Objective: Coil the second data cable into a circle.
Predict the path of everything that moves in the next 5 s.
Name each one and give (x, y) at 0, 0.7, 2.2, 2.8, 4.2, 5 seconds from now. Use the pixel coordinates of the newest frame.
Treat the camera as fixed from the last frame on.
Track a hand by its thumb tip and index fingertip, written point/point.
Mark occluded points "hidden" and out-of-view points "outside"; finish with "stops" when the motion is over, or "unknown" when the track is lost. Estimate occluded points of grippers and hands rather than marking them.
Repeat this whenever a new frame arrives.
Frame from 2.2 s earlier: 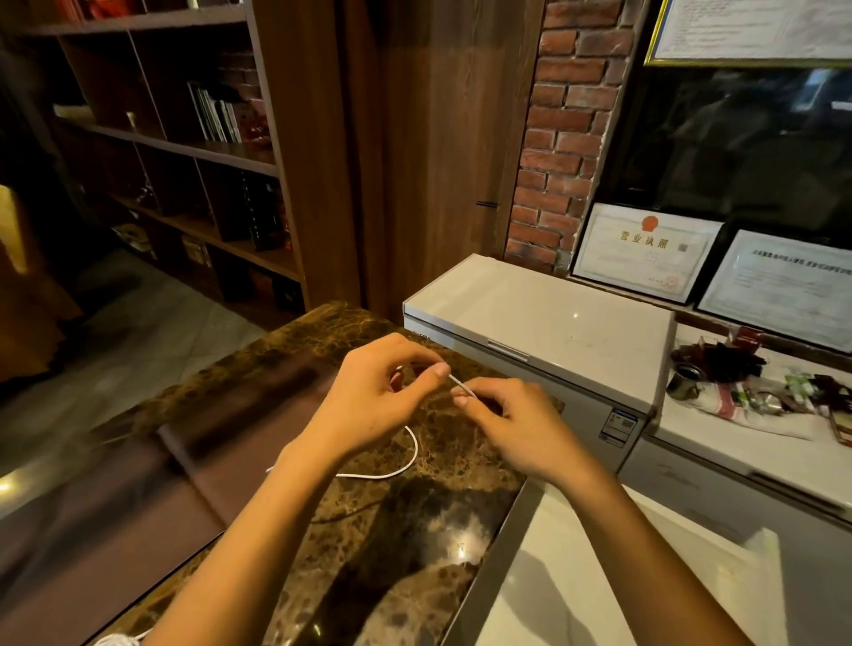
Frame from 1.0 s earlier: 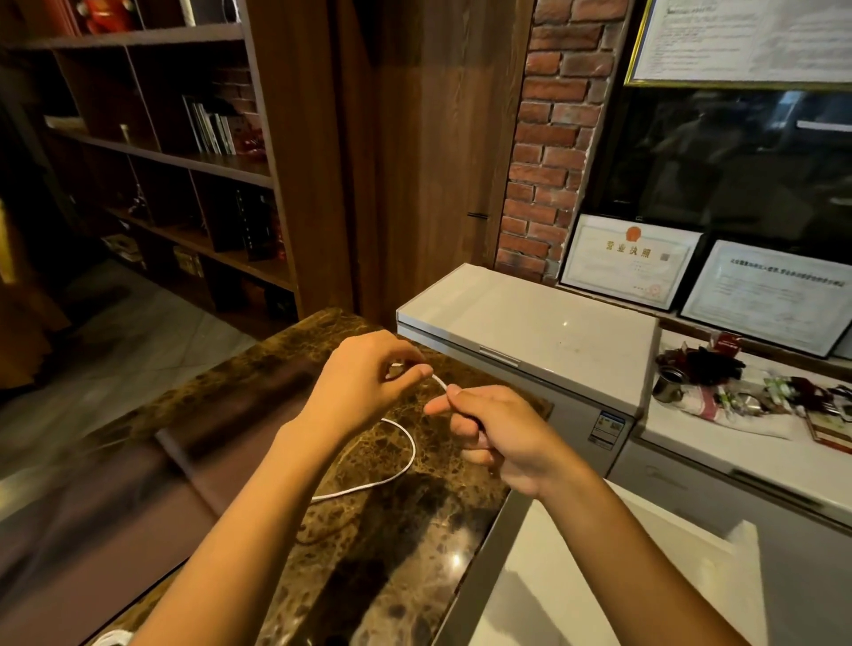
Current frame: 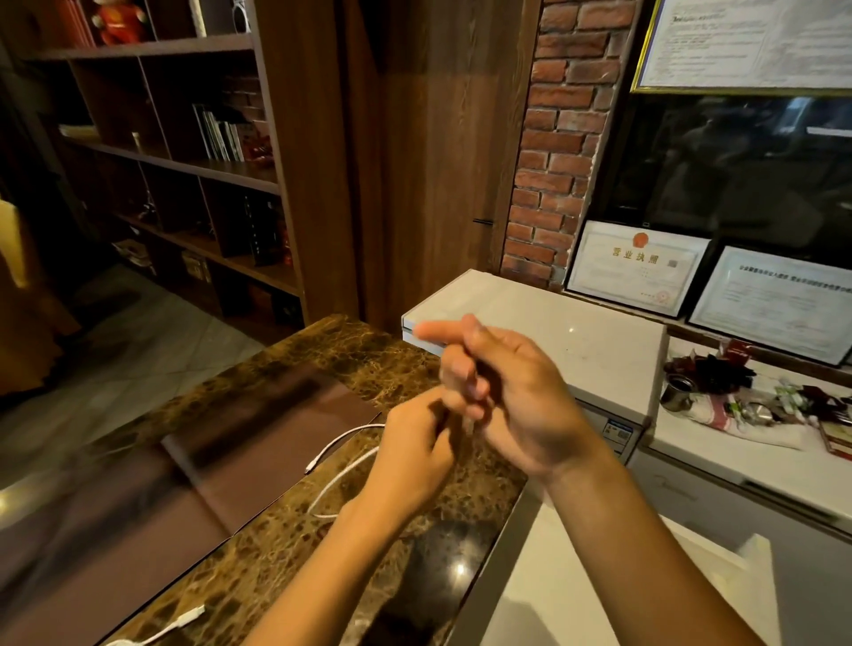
white data cable with orange USB plug: (466, 406) (471, 378) (445, 371) (464, 385) (466, 383) (478, 374)
left hand: (446, 414)/(461, 429) (492, 384)/(477, 398) (441, 410)/(439, 437) (460, 402)/(446, 429) (445, 386)/(472, 412) (478, 400)/(457, 438)
right hand: (464, 322)/(412, 334) (465, 351)/(428, 368) (442, 315)/(419, 340) (458, 331)/(433, 361) (451, 331)/(430, 372) (469, 318)/(443, 350)

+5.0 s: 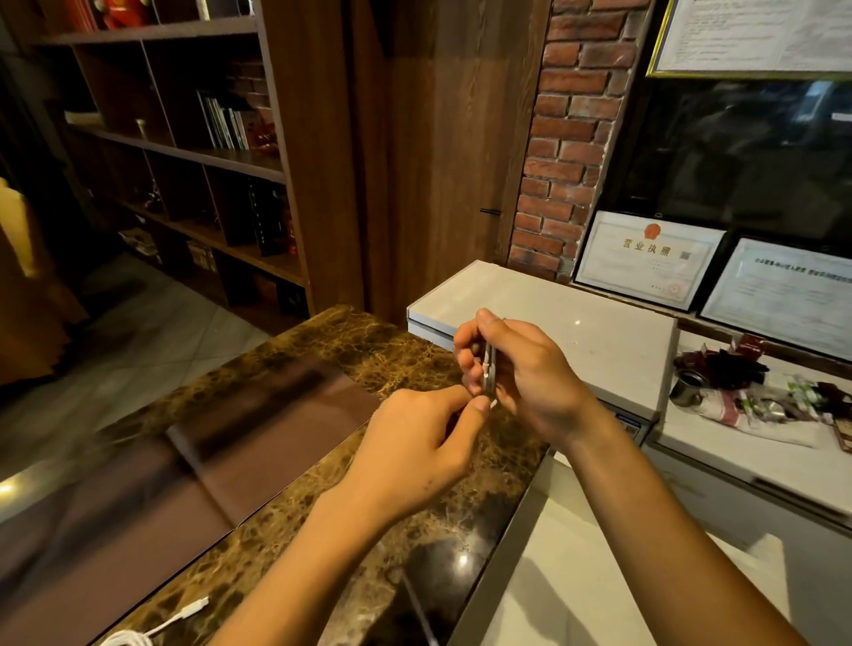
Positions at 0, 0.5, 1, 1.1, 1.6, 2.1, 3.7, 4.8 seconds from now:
white data cable with orange USB plug: (489, 370) (471, 409) (458, 425) (465, 428) (494, 364) (486, 373) (465, 406) (460, 405)
left hand: (488, 397)/(466, 436) (502, 322)/(448, 379) (490, 297)/(444, 360) (477, 302)/(447, 370) (481, 394)/(480, 433) (499, 420)/(471, 470) (458, 434)/(471, 452) (455, 441)/(461, 420)
right hand: (480, 311)/(452, 344) (458, 366)/(439, 403) (452, 365)/(419, 427) (454, 366)/(422, 424) (489, 300)/(464, 333) (468, 313)/(441, 337) (450, 351)/(428, 397) (468, 355)/(432, 371)

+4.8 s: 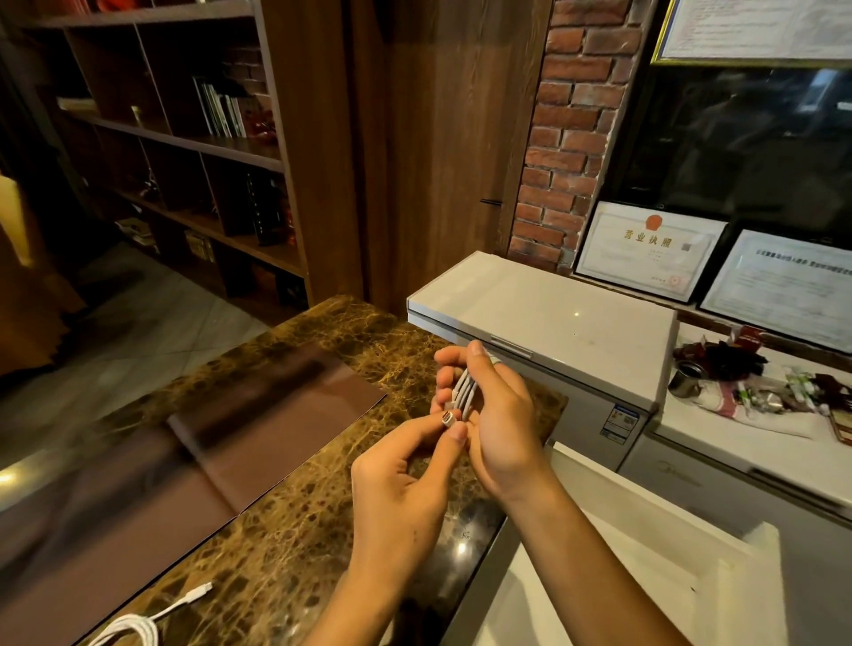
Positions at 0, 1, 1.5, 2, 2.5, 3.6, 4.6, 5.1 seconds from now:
white data cable with orange USB plug: (462, 393) (446, 384) (446, 390) (410, 409) (451, 463) (431, 436) (442, 422) (429, 440)
left hand: (458, 429)/(463, 407) (453, 409)/(462, 397) (452, 414)/(463, 421) (404, 397)/(403, 419) (444, 425)/(449, 438) (399, 418)/(424, 401) (403, 419)/(415, 401) (415, 438)/(429, 411)
right hand: (470, 343)/(435, 359) (455, 352)/(419, 344) (438, 375)/(408, 376) (525, 451)/(472, 444) (445, 408)/(434, 436) (458, 395)/(438, 399) (475, 395)/(453, 398) (453, 404)/(435, 403)

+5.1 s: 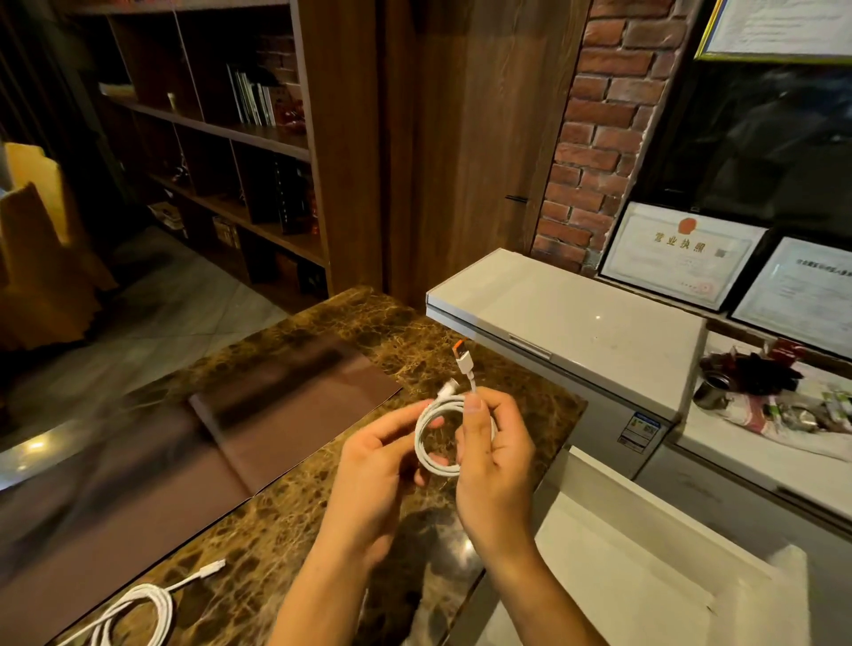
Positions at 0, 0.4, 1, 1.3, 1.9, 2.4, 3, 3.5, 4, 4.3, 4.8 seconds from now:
white data cable with orange USB plug: (446, 434) (438, 437) (455, 427) (461, 436) (454, 417) (454, 413) (451, 418) (443, 426) (431, 425) stops
left hand: (432, 432)/(447, 405) (426, 457)/(451, 437) (443, 413)/(439, 372) (448, 430)/(451, 398) (314, 385)/(348, 389) (406, 405)/(436, 394) (404, 404)/(425, 386) (426, 406)/(447, 399) (424, 415)/(452, 413) (403, 394)/(450, 454) (415, 415)/(431, 409)
right hand: (473, 399)/(455, 397) (465, 398)/(443, 405) (459, 401)/(441, 396) (464, 415)/(443, 408) (484, 386)/(464, 391) (489, 386)/(467, 388) (490, 389)/(466, 395) (479, 392)/(450, 400) (470, 382)/(433, 381) (474, 378)/(444, 372) (473, 380)/(438, 371)

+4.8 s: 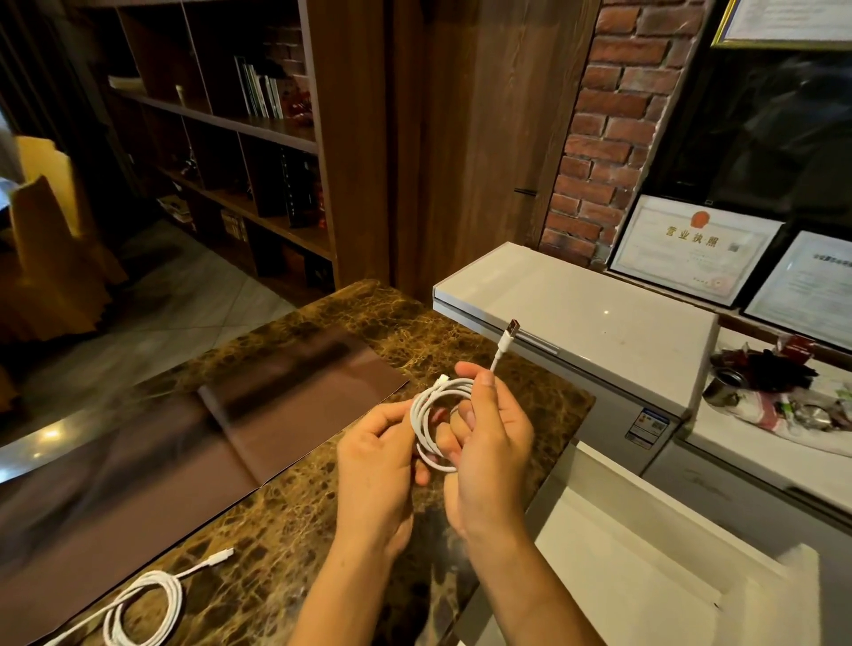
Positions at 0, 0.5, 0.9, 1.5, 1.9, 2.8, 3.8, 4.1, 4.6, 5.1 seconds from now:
white data cable with orange USB plug: (439, 422) (434, 421) (433, 428) (442, 429) (444, 430) (442, 420) (437, 427) (437, 423) (422, 423) (427, 427)
left hand: (423, 409)/(438, 403) (433, 419)/(445, 401) (431, 422)/(451, 418) (442, 431)/(459, 423) (446, 426)/(449, 398) (402, 401)/(422, 387) (397, 394)/(412, 379) (401, 392)/(413, 375) (383, 405)/(395, 388) (390, 408)/(399, 389)
right hand: (482, 373)/(446, 364) (471, 378)/(439, 371) (465, 380)/(431, 386) (469, 376)/(443, 395) (474, 369)/(447, 390) (490, 370)/(440, 380) (456, 426)/(440, 403) (443, 436)/(446, 376) (517, 372)/(488, 366) (470, 401)/(459, 376)

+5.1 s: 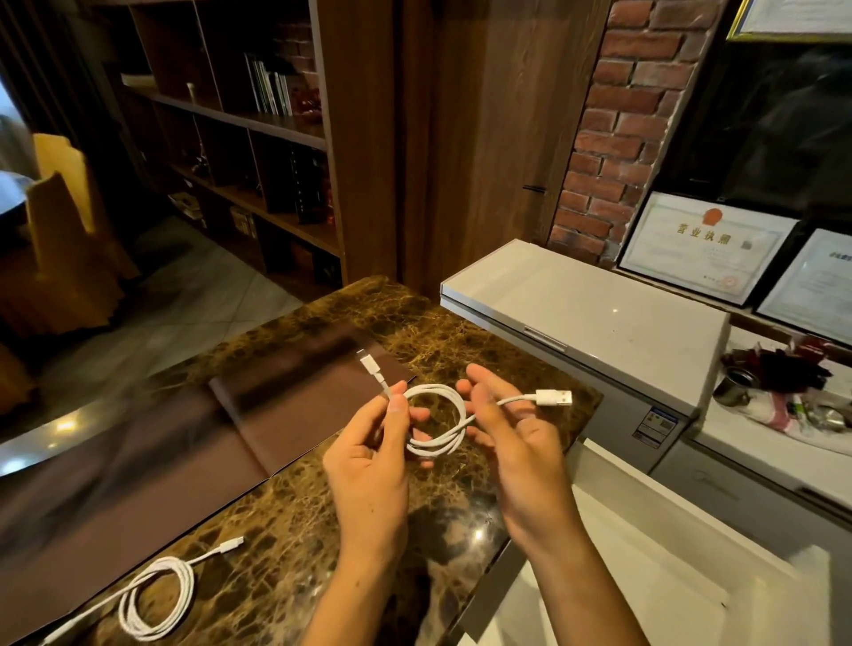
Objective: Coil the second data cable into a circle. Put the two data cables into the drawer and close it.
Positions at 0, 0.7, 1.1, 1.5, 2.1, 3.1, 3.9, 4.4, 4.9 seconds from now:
white data cable with orange USB plug: (434, 420) (364, 468) (279, 516) (249, 538) (402, 509) (596, 567) (599, 592) stops
white coiled data cable: (157, 597) (157, 597) (131, 606) (136, 599) (295, 552) (560, 585) (544, 606) (542, 615) (542, 615)
left hand: (398, 400)/(406, 382) (295, 503)/(300, 485) (158, 631)/(150, 613) (175, 614)/(175, 616) (321, 581)/(325, 573) (571, 612)/(571, 620) outside/(567, 633) outside outside
right hand: (477, 393)/(466, 370) (374, 472)/(378, 442) (272, 521)/(278, 498) (232, 541)/(242, 520) (405, 513)/(408, 494) (622, 571)/(629, 570) (632, 603)/(635, 603) outside outside

